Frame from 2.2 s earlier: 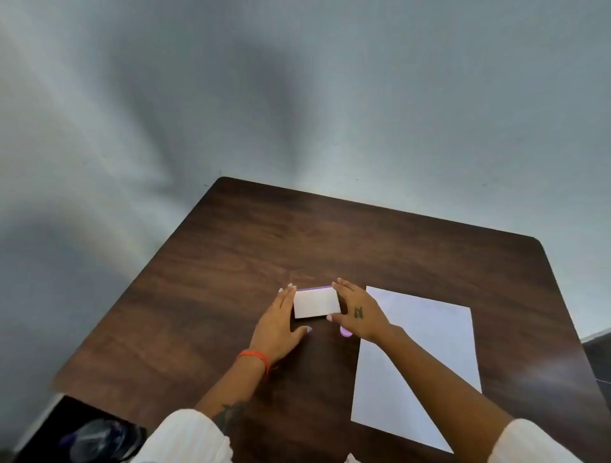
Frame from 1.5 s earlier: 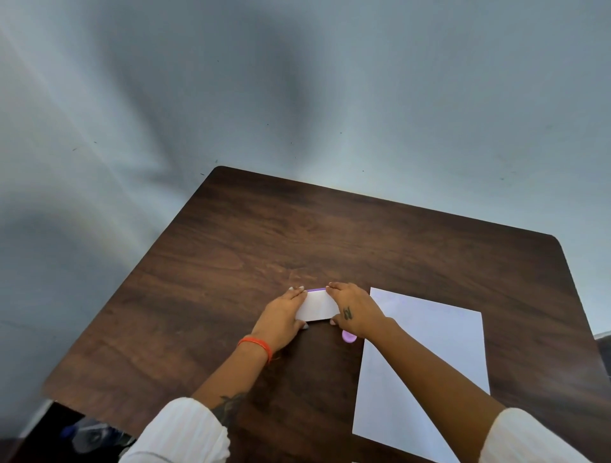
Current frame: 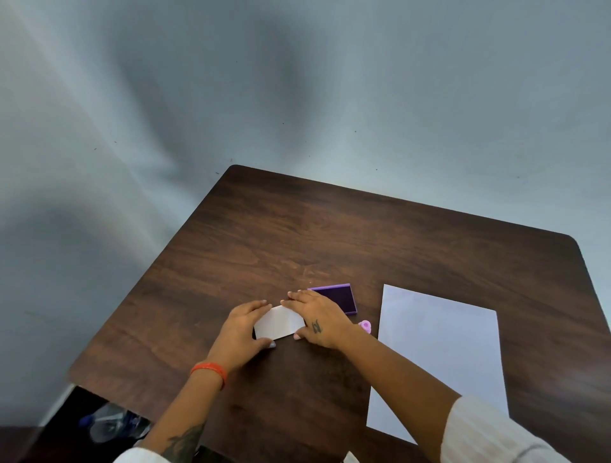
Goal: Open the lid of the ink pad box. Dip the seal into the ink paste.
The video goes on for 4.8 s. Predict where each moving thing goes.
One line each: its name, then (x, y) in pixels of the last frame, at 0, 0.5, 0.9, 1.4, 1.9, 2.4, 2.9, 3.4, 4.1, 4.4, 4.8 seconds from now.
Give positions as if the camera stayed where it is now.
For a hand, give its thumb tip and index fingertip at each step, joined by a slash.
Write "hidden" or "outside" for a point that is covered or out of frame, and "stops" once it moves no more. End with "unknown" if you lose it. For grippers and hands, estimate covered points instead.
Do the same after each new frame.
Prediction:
pink seal stamp: (365, 326) (365, 326) (365, 327) (368, 323) (373, 322) (373, 324) (372, 326) (387, 327) (375, 320) (336, 304) (318, 307)
left hand: (274, 341)/(269, 298) (352, 332)/(345, 291) (361, 337)/(359, 317) (367, 330)/(364, 317) (365, 329)/(362, 313) (364, 330)/(361, 313) (366, 330)/(362, 313) (363, 338)/(361, 321) (323, 320)/(308, 280) (321, 322)/(302, 278) (320, 316)/(309, 280)
right hand: (295, 331)/(283, 295) (368, 302)/(379, 280) (362, 326)/(367, 316) (362, 321)/(365, 320) (368, 322)/(369, 314) (364, 320)/(371, 312) (368, 319)/(370, 320) (384, 320)/(386, 319) (370, 320)/(374, 312) (336, 297)/(336, 294) (323, 316)/(313, 294)

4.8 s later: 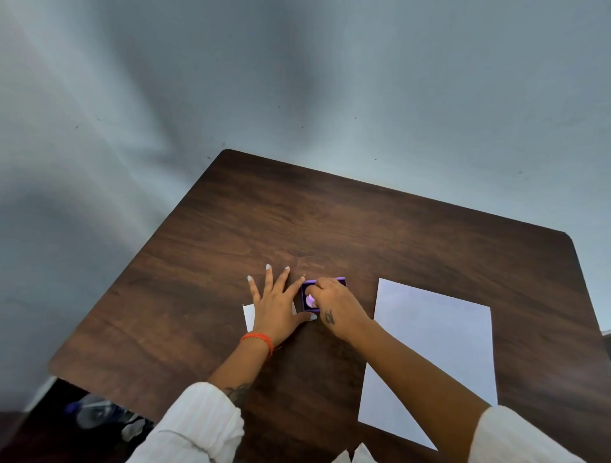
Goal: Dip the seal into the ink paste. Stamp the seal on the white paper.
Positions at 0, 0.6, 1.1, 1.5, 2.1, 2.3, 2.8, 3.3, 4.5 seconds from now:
pink seal stamp: (311, 301) (309, 301) (313, 284) (310, 291) (310, 291) (311, 289) (309, 298) (311, 296) (507, 335)
left hand: (313, 309)/(303, 272) (313, 309)/(304, 274) (315, 310)/(304, 274) (313, 310)/(303, 274) (314, 310)/(304, 275) (314, 311)/(304, 275) (314, 309)/(304, 274) (314, 310)/(304, 276) (435, 333)/(430, 292)
right hand: (317, 309)/(306, 287) (314, 311)/(305, 285) (316, 282)/(316, 282) (312, 296)/(309, 280) (311, 306)/(309, 283) (313, 293)/(310, 282) (313, 308)/(307, 281) (311, 294)/(309, 283) (508, 337)/(501, 331)

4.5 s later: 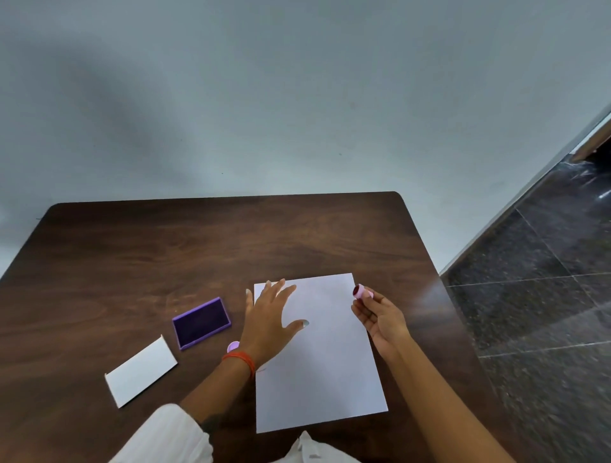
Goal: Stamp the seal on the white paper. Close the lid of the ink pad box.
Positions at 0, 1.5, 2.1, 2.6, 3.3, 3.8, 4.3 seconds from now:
pink seal stamp: (362, 292) (344, 278) (344, 279) (369, 253) (277, 323) (257, 338) (251, 332)
left hand: (307, 316)/(294, 281) (316, 316)/(299, 278) (316, 317)/(299, 279) (305, 303)/(285, 266) (238, 362)/(219, 328) (239, 351)/(233, 335) (230, 347)/(225, 329)
right hand: (362, 294)/(357, 291) (348, 281)/(345, 269) (348, 281)/(344, 269) (367, 254)/(366, 252) (276, 321)/(272, 317) (251, 340)/(255, 333) (243, 333)/(249, 322)

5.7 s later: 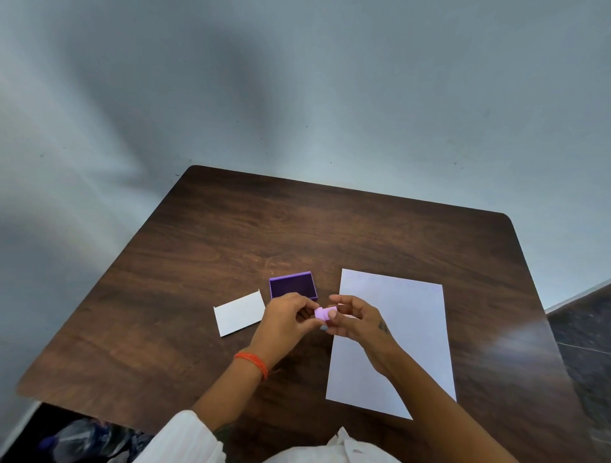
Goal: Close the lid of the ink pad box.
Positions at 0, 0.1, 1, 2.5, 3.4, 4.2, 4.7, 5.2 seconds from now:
white ink pad lid: (240, 313) (240, 313) (240, 313) (243, 312) (289, 286) (295, 290) stops
left hand: (326, 317)/(319, 304) (326, 318)/(319, 304) (325, 316)/(318, 305) (246, 325)/(223, 285) (277, 299)/(268, 265) (285, 301)/(275, 270) stops
right hand: (326, 309)/(327, 302) (326, 312)/(326, 304) (323, 306)/(322, 309) (254, 315)/(251, 276) (301, 294)/(297, 264) (306, 296)/(302, 268) stops

